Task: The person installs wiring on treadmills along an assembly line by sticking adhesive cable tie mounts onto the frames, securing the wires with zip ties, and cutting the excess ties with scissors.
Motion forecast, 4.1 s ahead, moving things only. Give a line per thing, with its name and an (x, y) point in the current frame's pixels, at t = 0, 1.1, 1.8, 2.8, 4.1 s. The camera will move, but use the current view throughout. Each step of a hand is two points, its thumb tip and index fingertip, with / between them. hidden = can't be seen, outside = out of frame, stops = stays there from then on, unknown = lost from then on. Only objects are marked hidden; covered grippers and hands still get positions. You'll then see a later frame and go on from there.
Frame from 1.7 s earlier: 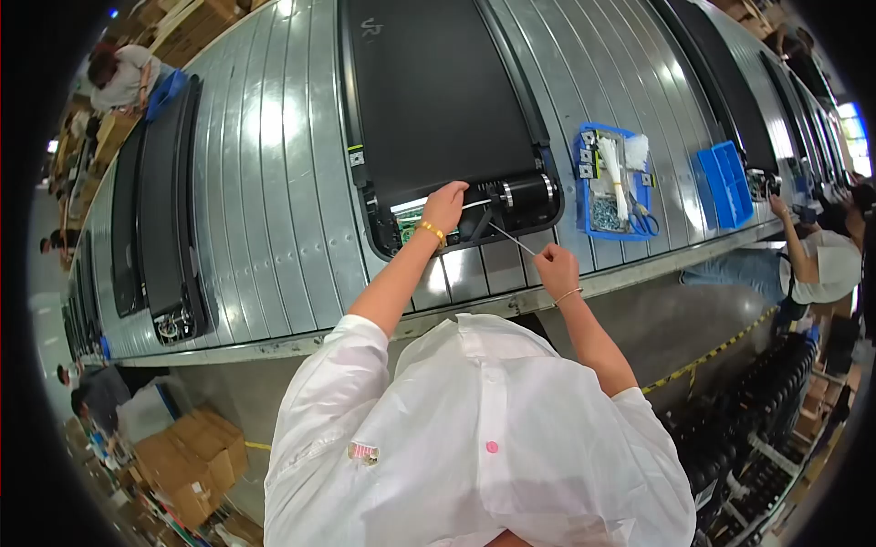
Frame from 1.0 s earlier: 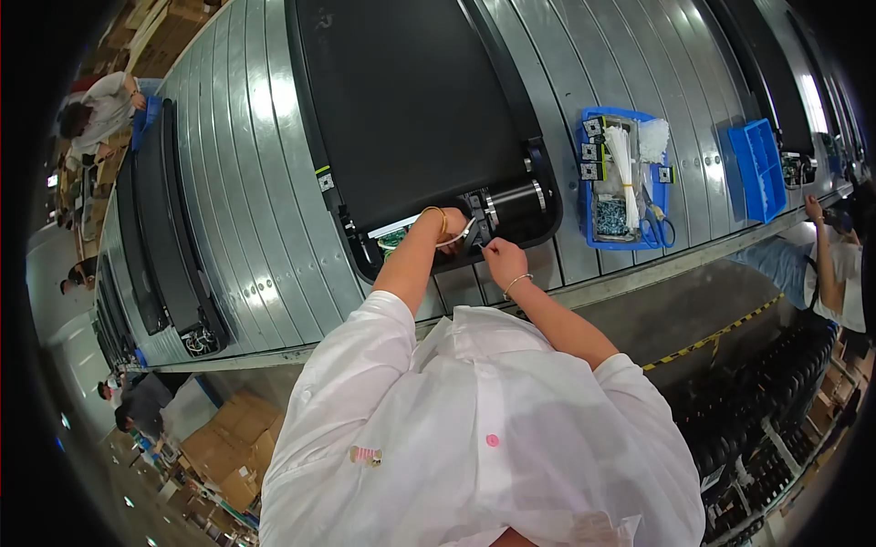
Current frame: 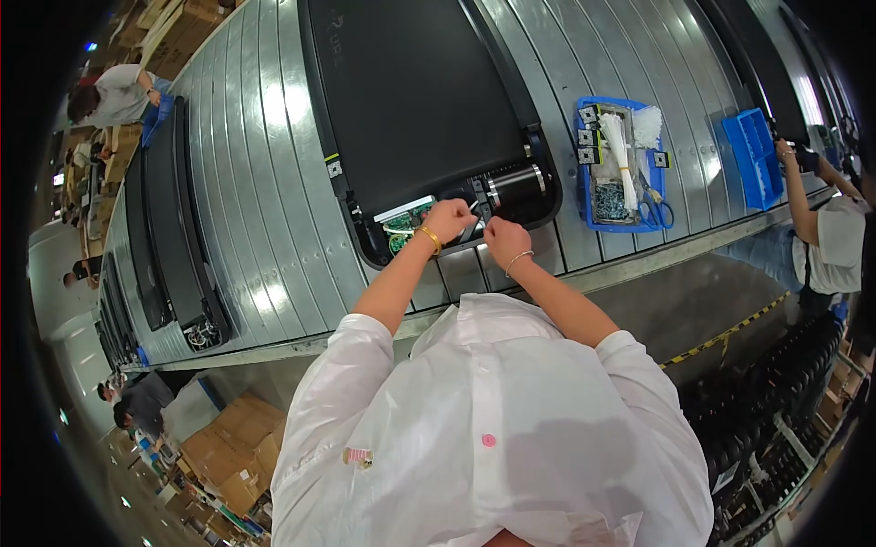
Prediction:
white motor cable: (472, 208) hidden (470, 214) (450, 234) (450, 234)
left hand: (470, 222)/(466, 222) (468, 226)/(470, 218) (468, 221)/(466, 215) (496, 258)/(492, 256) (476, 311)/(474, 307)
right hand: (488, 231)/(492, 232) (479, 230)/(474, 219) (487, 241)/(485, 235) (644, 147)/(645, 147) (490, 307)/(490, 303)

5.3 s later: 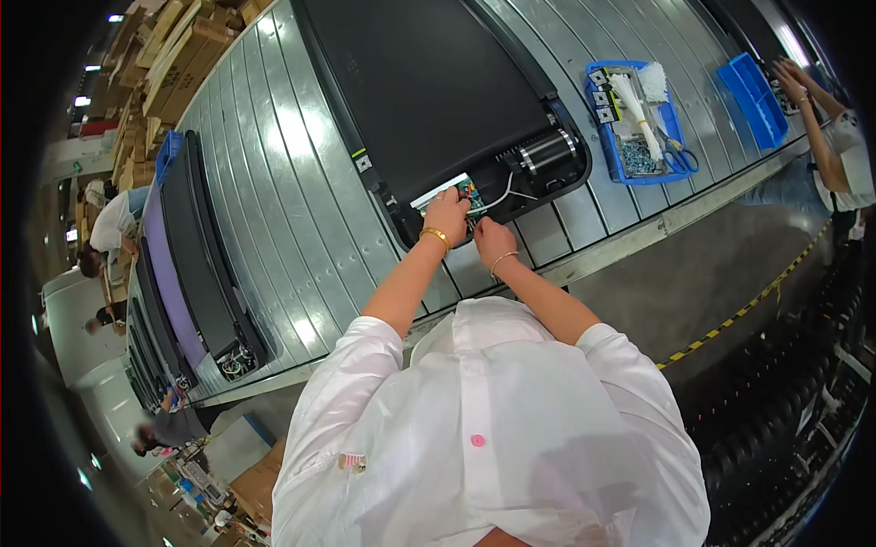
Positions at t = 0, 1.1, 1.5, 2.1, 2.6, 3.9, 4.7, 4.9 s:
white motor cable: (493, 204) (467, 211) (475, 211) (489, 204) stops
right hand: (478, 234)/(483, 230) (473, 231)/(470, 221) (472, 228)/(469, 216) (474, 231)/(478, 224) (473, 224)/(480, 223) (471, 222)/(473, 221) stops

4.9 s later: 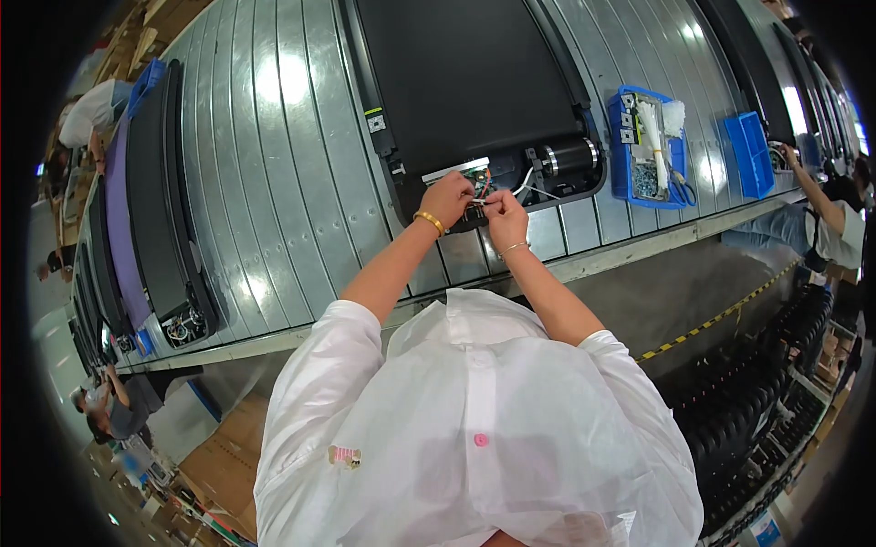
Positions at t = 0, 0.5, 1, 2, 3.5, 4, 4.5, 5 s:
blue-handled scissors: (679, 185) (679, 185) (679, 185) (679, 185) (694, 219) (555, 205) (549, 230) (511, 218)
white motor cable: (521, 187) (521, 187) (521, 187) (479, 204) (541, 205) stops
left hand: (469, 203)/(471, 195) (470, 204)/(467, 200) (472, 207)/(467, 205) (458, 213)/(458, 203) (543, 199)/(540, 195) (531, 176)/(525, 177) (485, 154)/(481, 154) (485, 197)/(481, 196)
right hand: (485, 207)/(490, 202) (483, 215)/(482, 210) (490, 205)/(496, 211) (515, 200)/(500, 194) (690, 236)/(704, 224) (566, 227)/(575, 202) (562, 254)/(570, 230) (525, 237)/(534, 214)

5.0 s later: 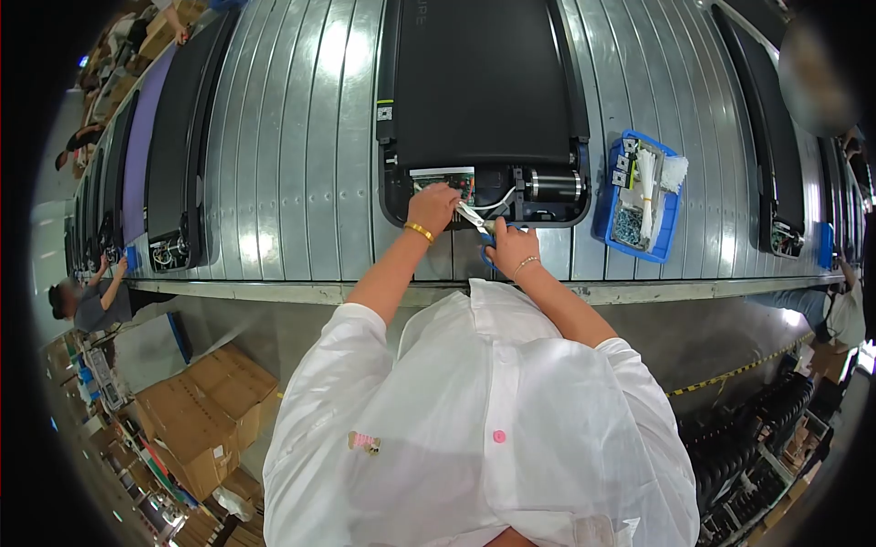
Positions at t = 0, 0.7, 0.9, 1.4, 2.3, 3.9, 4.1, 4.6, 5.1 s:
blue plastic supply basket: (641, 197) (641, 197) (641, 197) (641, 197) (639, 196) (809, 275) (810, 262) (805, 246) (805, 246)
blue-handled scissors: (483, 230) (556, 270) (602, 294) (688, 301) (807, 261) stops
left hand: (459, 202)/(457, 200) (426, 235)/(425, 237) (502, 257)/(504, 254) (665, 238)/(664, 235) (619, 200)/(598, 201) (800, 278)/(800, 274) (805, 269)/(804, 268) (803, 269)/(800, 262) (807, 266)/(808, 260)
right hand: (490, 249)/(503, 229) (546, 276)/(561, 264) (589, 302)/(599, 296) (677, 305)/(682, 300) (672, 331)/(671, 332) (719, 385)/(715, 388) (751, 381)/(746, 382) (776, 341)/(773, 343) (812, 266)/(812, 266)

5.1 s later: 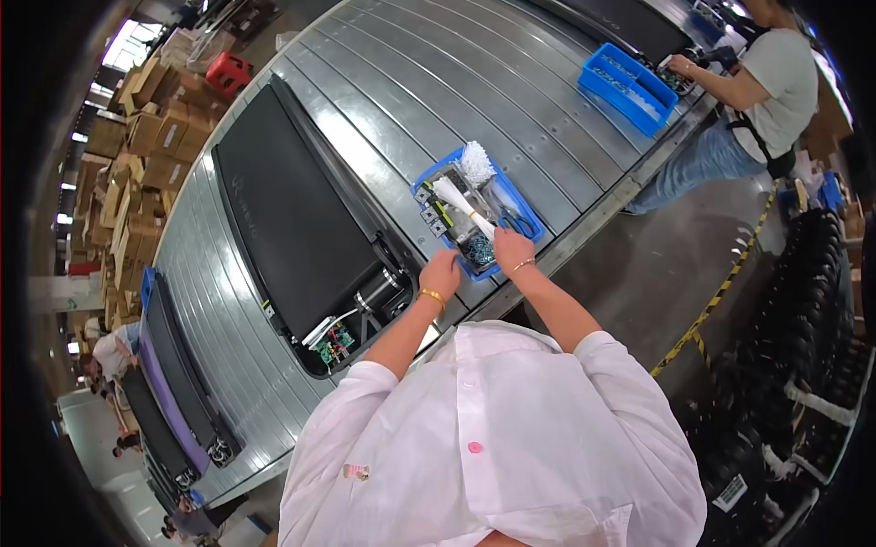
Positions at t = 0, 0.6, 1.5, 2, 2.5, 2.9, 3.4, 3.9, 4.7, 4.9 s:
long white zip tie: hidden (516, 271) (384, 333) (383, 345) (378, 331) (368, 327) stops
white motor cable: (335, 323) (335, 323) (335, 323) (350, 339) (362, 314) (380, 327) (350, 315) stops
left hand: (456, 273)/(461, 252) (469, 242)/(480, 215) (347, 347)/(346, 341) (339, 359)/(340, 353) (347, 323)/(351, 316) (373, 327)/(381, 325) (338, 318)/(338, 319) (356, 328)/(355, 328) stops
right hand: (491, 243)/(498, 238) (536, 292)/(539, 295) (415, 339)/(422, 340) (402, 351)/(407, 352) (384, 335)/(389, 335) (369, 328)/(374, 328) (370, 332)/(376, 329) (373, 332)/(377, 330) (370, 327)/(371, 324) (368, 327)/(370, 325)

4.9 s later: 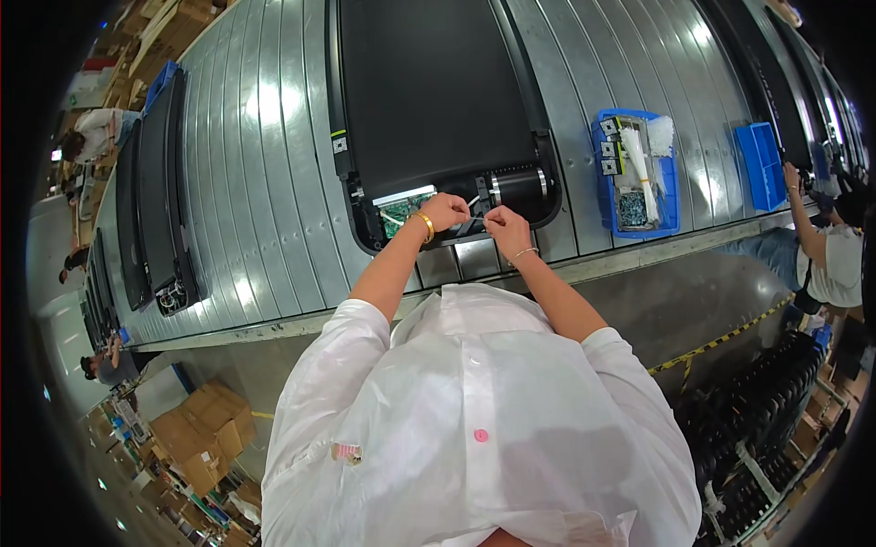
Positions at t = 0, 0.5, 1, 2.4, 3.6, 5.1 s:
left hand: (467, 218)/(466, 218) (467, 224)/(469, 221) (466, 218)/(467, 212) (480, 258)/(476, 234) (415, 243)/(412, 228) (416, 231)/(419, 224)
right hand: (487, 222)/(489, 221) (478, 224)/(479, 219) (478, 225)/(479, 222) (655, 136)/(657, 133) (609, 215)/(610, 215) (433, 241)/(439, 232)

